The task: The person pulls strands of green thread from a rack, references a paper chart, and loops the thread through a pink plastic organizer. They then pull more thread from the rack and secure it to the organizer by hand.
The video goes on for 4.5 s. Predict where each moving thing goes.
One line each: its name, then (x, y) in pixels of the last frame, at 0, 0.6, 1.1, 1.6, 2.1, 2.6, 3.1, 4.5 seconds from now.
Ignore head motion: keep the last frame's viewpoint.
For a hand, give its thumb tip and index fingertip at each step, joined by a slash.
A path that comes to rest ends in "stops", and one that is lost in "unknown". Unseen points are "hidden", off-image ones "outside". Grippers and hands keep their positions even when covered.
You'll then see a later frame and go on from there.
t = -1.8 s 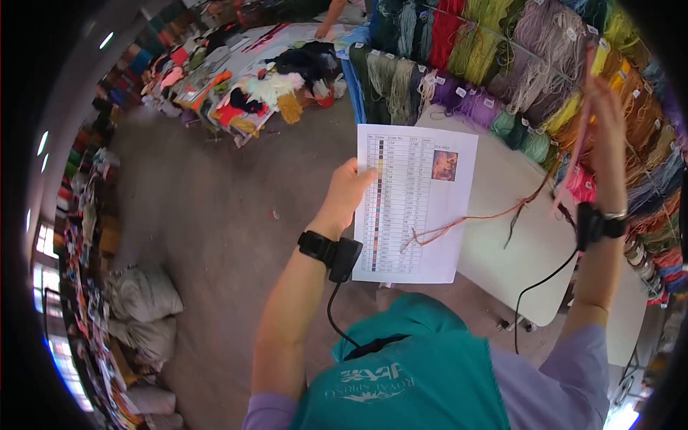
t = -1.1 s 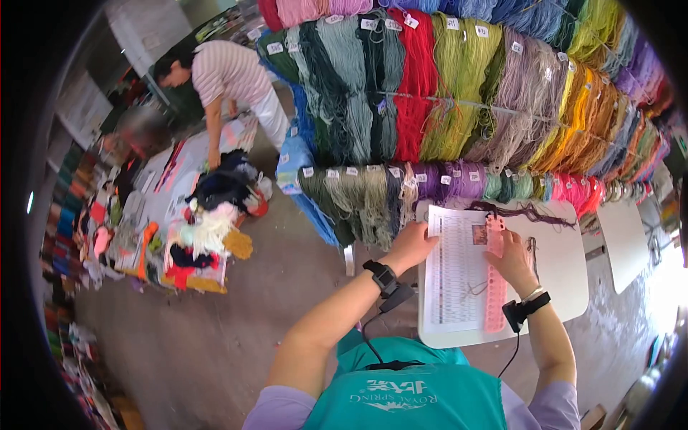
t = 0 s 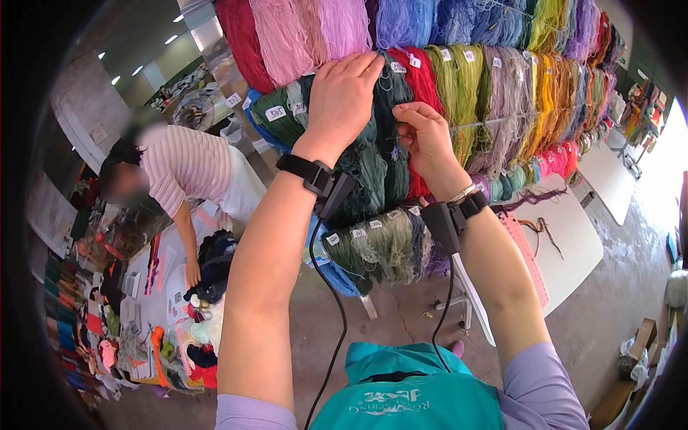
right hand: (397, 110)/(401, 108) (411, 106)/(409, 107) (394, 102)/(398, 97) (399, 99)/(397, 99) (394, 96)/(393, 97) (397, 96)/(396, 98) (395, 98)/(396, 98) (520, 299)/(523, 303)

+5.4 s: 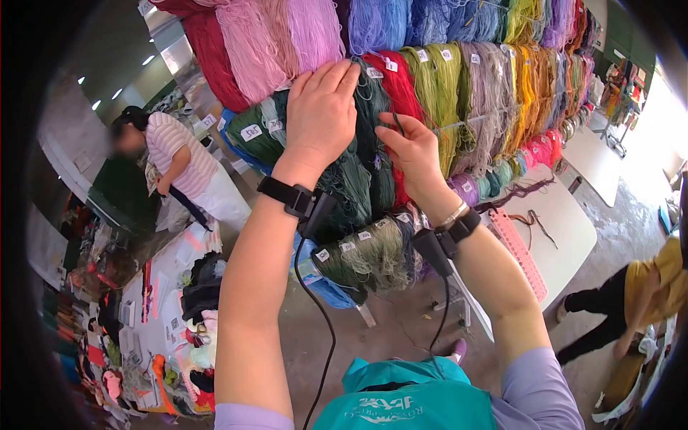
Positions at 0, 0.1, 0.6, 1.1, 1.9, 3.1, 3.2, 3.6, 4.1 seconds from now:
bunch of dark green thread strands: (398, 125) (391, 118) (391, 114) (385, 114) (390, 112) (391, 127) (392, 127) (396, 125) (402, 120)
right hand: (378, 131)/(382, 120) (368, 122)/(375, 113) (376, 117)/(378, 115) (367, 116)/(372, 115) (382, 115)/(394, 114) (397, 121)/(396, 122) stops

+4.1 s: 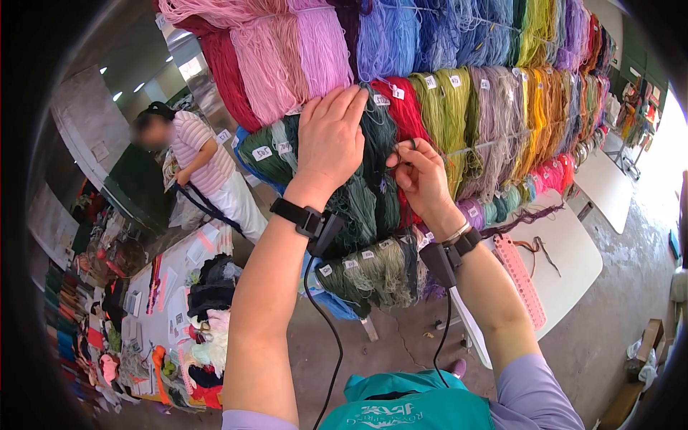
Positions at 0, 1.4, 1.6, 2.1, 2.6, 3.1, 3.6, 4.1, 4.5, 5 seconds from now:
bunch of dark green thread strands: (405, 148) (568, 348) (552, 321) (403, 155) (410, 157) (420, 163) (420, 165) (413, 156) (415, 154) (530, 298)
right hand: (404, 146)/(403, 148) (603, 344)/(601, 346) (576, 295)/(574, 297) (374, 161)/(383, 150) (388, 157)/(387, 155) (404, 167)/(403, 165) (409, 167)/(404, 166) (390, 164)/(394, 157) (401, 157)/(395, 157) (557, 299)/(554, 305)

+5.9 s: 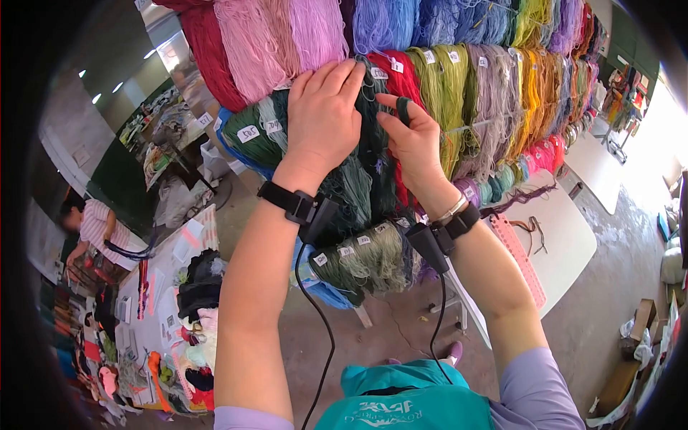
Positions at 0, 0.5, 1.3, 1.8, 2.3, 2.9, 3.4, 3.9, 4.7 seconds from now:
bunch of dark green thread strands: (403, 110) (399, 117) (408, 120) (405, 120) (401, 119) (408, 121) (410, 119) (512, 250) (464, 150)
right hand: (381, 118)/(379, 102) (374, 120)/(376, 117) (388, 120)/(390, 121) (382, 124)/(385, 122) (379, 122)/(382, 122) (385, 124)/(390, 123) (390, 123)/(390, 127) (546, 248)/(543, 249) (444, 151)/(440, 149)

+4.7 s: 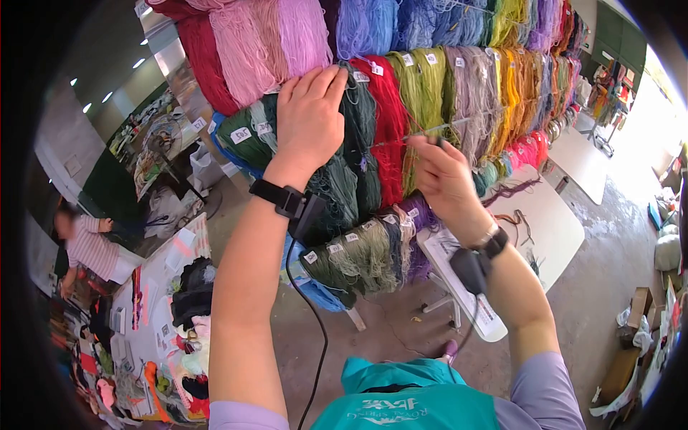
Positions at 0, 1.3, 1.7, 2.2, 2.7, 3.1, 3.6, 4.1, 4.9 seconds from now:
bunch of dark green thread strands: (441, 143) (401, 122) (398, 123) (402, 121) (398, 122) (412, 123) (438, 194) (606, 305) (636, 300)
right hand: (421, 145)/(418, 143) (377, 125)/(381, 122) (376, 124)/(378, 120) (377, 122)/(382, 119) (373, 124)/(378, 122) (388, 124)/(392, 122) (454, 156)/(452, 153) (660, 298)/(659, 297) (642, 298)/(639, 294)

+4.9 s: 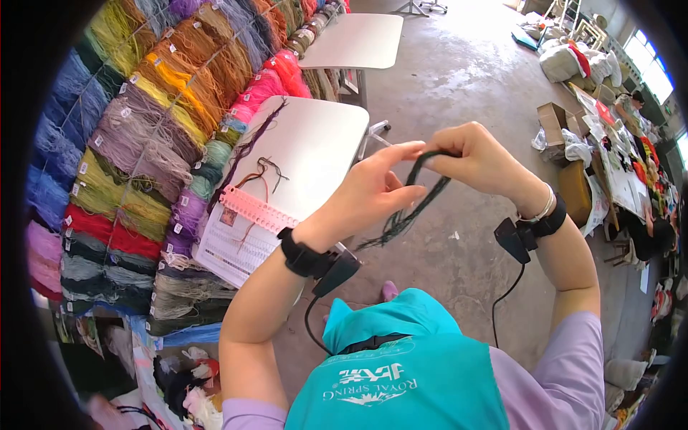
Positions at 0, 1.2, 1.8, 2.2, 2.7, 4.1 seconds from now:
bunch of dark green thread strands: (428, 172) (442, 104) (450, 111) (439, 106) (447, 121) (358, 136)
left hand: (412, 187)/(417, 167) (358, 187)/(358, 203) (369, 193)/(363, 212) (323, 163)/(331, 188) (309, 150)/(320, 172) (306, 84)/(328, 95)
right hand: (439, 161)/(435, 157) (531, 25)/(527, 30) (540, 36)/(533, 28) (551, 62)/(545, 54) (537, 79)/(534, 70) (395, 214)/(390, 215)

